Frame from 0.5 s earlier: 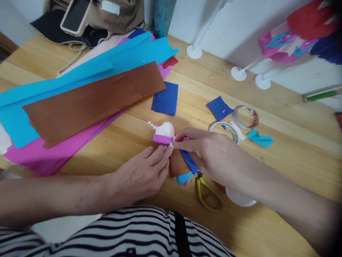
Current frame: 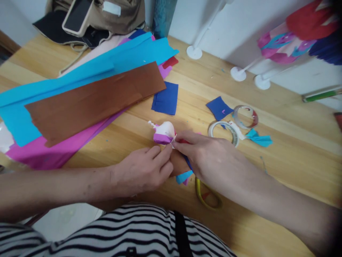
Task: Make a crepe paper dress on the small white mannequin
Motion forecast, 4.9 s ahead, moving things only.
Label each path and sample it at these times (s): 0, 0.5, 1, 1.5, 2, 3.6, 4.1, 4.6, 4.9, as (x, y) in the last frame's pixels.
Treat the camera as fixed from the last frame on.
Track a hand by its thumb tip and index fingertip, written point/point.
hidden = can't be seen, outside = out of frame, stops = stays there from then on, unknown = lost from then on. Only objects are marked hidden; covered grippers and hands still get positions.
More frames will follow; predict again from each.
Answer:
small white mannequin with multicolored crepe paper skirt: (181, 151) (185, 149) (187, 147) (185, 146) (185, 146) (182, 150) stops
left hand: (164, 164)/(164, 163) (174, 155)/(169, 162) (177, 159)/(171, 162) (175, 154)/(169, 159) (170, 144)/(173, 149) (174, 158)/(164, 156) (180, 163)/(170, 158) (175, 162)/(174, 160) (170, 177)/(168, 179)
right hand: (189, 151)/(173, 153) (192, 140)/(177, 140) (200, 128)/(186, 130) (189, 160)/(189, 158) (189, 142)/(184, 144) unknown

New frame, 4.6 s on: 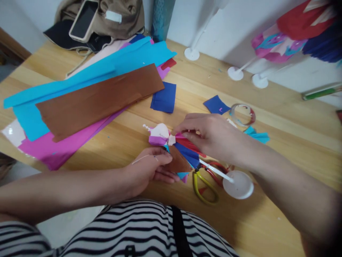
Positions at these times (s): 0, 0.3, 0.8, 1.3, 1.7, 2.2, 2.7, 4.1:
left hand: (172, 157)/(171, 155) (167, 171)/(165, 172) (175, 172)/(171, 182) (174, 170)/(171, 179) (174, 170)/(176, 180) (174, 171)/(174, 183) (175, 162)/(175, 178) (174, 173)/(181, 167)
right hand: (186, 131)/(176, 137) (183, 136)/(177, 142) (183, 155)/(181, 154) (188, 149)/(189, 158) (187, 148)/(188, 157) (185, 138)/(182, 139) (177, 144)/(178, 139) (182, 135)/(177, 130)

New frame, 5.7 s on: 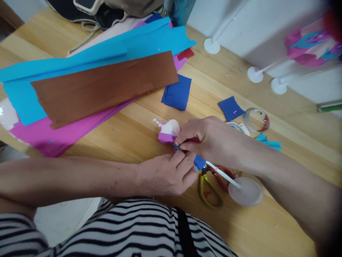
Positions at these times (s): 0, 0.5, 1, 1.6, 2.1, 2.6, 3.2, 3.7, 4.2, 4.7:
small white mannequin with multicolored crepe paper skirt: (186, 148) (185, 150) (186, 151) (187, 150) (188, 149) (188, 148) (190, 148) (193, 147) (194, 148) (192, 149)
left hand: (190, 174)/(193, 162) (189, 174)/(192, 165) (186, 176)/(185, 168) (181, 161)/(173, 163) (176, 160)/(172, 160) (177, 160)/(173, 159) (173, 156)/(174, 155) (180, 148)/(186, 143) (181, 133)/(180, 134) (180, 135)/(177, 133)

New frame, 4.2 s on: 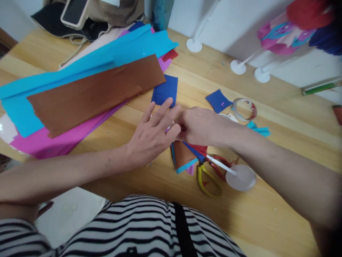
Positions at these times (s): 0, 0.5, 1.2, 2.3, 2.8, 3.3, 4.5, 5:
small white mannequin with multicolored crepe paper skirt: (184, 142) (183, 144) (183, 144) (187, 142) (187, 142) (188, 141) (242, 80) (236, 113)
left hand: (170, 129)/(170, 131) (171, 132)/(168, 130) (165, 152)/(164, 151) (166, 153)/(168, 152) (167, 160)/(169, 161) (160, 161)/(162, 158) unknown

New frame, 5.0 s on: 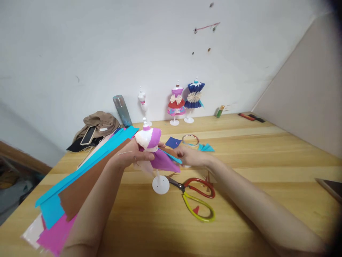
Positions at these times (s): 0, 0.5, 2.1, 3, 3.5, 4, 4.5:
small white mannequin with multicolored crepe paper skirt: (154, 155) (155, 156) (157, 158) (156, 156) (154, 157) (160, 154) (178, 152)
left hand: (157, 159)/(161, 145) (160, 156)/(159, 143) (163, 158)/(162, 143) (162, 152)/(161, 138) (155, 144)/(158, 148) unknown
right hand: (173, 166)/(173, 163) (165, 157)/(170, 160) (172, 151)/(172, 159) (165, 152)/(165, 154) (159, 151)/(157, 143) (163, 145)/(162, 137) (191, 145)/(183, 136)

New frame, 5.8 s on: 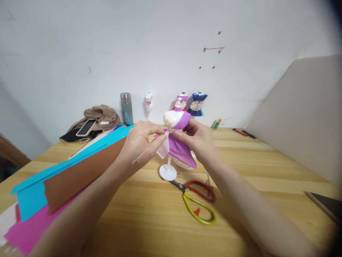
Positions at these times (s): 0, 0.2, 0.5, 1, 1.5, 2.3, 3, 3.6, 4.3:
small white mannequin with multicolored crepe paper skirt: (173, 141) (170, 144) (164, 145) (162, 147) (160, 148) (154, 151) (155, 151) (154, 152) (152, 156)
left hand: (167, 134)/(167, 137) (167, 137)/(168, 144) (164, 133)/(161, 138) unknown
right hand: (170, 131)/(173, 127) (169, 132)/(168, 134) (174, 137)/(165, 137) (173, 132)/(170, 133) (169, 144)/(167, 142) (164, 163)/(169, 152) (161, 152)/(170, 159) (162, 149)/(159, 152) (167, 146)/(168, 150)

